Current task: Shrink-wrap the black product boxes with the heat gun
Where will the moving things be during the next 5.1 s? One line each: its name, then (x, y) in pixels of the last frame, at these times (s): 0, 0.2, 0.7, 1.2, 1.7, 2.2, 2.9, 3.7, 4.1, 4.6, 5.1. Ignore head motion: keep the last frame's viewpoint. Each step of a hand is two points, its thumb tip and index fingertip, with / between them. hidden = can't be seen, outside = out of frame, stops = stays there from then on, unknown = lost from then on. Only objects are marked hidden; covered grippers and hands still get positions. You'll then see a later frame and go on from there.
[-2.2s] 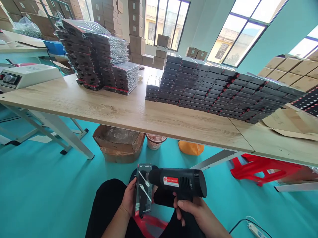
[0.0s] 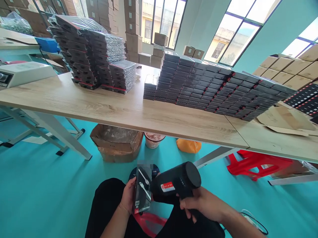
black heat gun: (178, 184) (179, 182) (175, 198) (171, 171) (163, 190) (179, 185) (182, 186) (175, 186) (178, 180) (176, 190) (190, 190)
black cable product box in film: (143, 188) (144, 187) (142, 186) (144, 189) (142, 186) (140, 183) (138, 178) (131, 178) (135, 176) (133, 178) (135, 178)
right hand: (182, 204)/(181, 203) (181, 206)/(180, 205) (182, 220)/(182, 219) (172, 196)/(173, 199) (170, 207)/(172, 207) (176, 210)/(177, 211) (182, 208)/(179, 205) (174, 203)/(172, 203) (173, 200)/(170, 199) (173, 207)/(170, 207) (191, 205)/(184, 203)

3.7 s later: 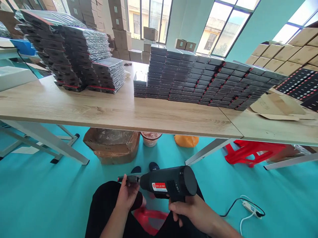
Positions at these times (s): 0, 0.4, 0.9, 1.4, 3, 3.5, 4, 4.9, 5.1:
black heat gun: (171, 184) (175, 178) (173, 188) (187, 187) (175, 165) (174, 202) (180, 193) (179, 176) (164, 191)
black cable product box in film: (130, 179) (134, 177) (131, 180) (134, 180) (143, 191) (137, 186) (133, 188) (140, 192) (137, 191)
left hand: (129, 175)/(131, 177) (128, 176)/(131, 178) (128, 176)/(128, 180) (132, 184)/(133, 174) (141, 190)/(139, 185) (136, 186)/(133, 182) (130, 176)/(138, 176) (139, 179)/(146, 180) (138, 179)/(142, 175)
right hand: (171, 202)/(169, 201) (170, 199)/(168, 197) (170, 206)/(168, 206) (188, 202)/(182, 200) (172, 180)/(170, 182) (181, 226)/(181, 223) (181, 213)/(176, 212) (177, 193)/(172, 192) (167, 213)/(168, 213)

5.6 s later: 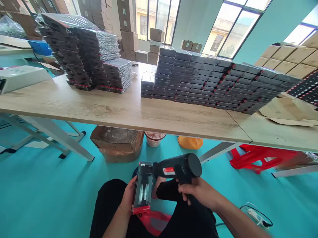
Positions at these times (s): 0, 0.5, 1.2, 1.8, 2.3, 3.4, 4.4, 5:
black heat gun: (180, 169) (177, 194) (188, 188) (188, 194) (186, 199) (181, 184) (186, 180) (171, 182)
black cable product box in film: (143, 188) (137, 178) (136, 177) (136, 181) (136, 182) (142, 182) (146, 180) (138, 180)
left hand: (139, 176)/(148, 175) (134, 172)/(138, 171) (132, 174)/(136, 170) (134, 185)/(134, 178) (135, 186)/(132, 182) (142, 185)/(145, 177) (142, 182)/(144, 177) (142, 182)/(144, 176)
right hand: (177, 191)/(176, 189) (179, 216)/(176, 220) (188, 202)/(181, 200) (186, 214)/(180, 217) (187, 221)/(182, 220) (184, 202)/(179, 199) (187, 191)/(183, 192) (176, 202)/(172, 197)

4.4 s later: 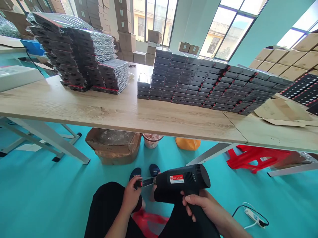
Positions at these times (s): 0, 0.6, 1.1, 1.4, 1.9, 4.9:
black heat gun: (184, 182) (168, 185) (188, 176) (184, 180) (180, 175) (167, 201)
black cable product box in film: (144, 182) (136, 183) (144, 181) (146, 180) (139, 184) (133, 183)
left hand: (140, 185)/(142, 179) (140, 185)/(142, 178) (138, 185)/(141, 177) (140, 185)/(143, 177) (136, 186)/(139, 180) (129, 178)/(133, 178)
right hand: (185, 194)/(181, 195) (173, 206)/(170, 201) (182, 191)/(180, 190) (176, 200)/(173, 197) (181, 192)/(177, 190) (169, 224)/(167, 224)

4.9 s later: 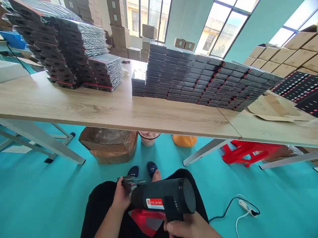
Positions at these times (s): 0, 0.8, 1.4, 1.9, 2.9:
black heat gun: (165, 198) (166, 181) (175, 178) (172, 171) (160, 197)
black cable product box in film: (132, 182) (136, 183) (140, 181) (139, 192) (131, 192)
left hand: (127, 176)/(131, 177) (140, 183)/(140, 176) (140, 186)/(140, 178) (134, 182)/(134, 178) (130, 178)/(136, 172)
right hand: (167, 221)/(166, 221) (168, 203)/(165, 199) (176, 193)/(174, 190) (172, 192)/(169, 188) (173, 220)/(171, 214)

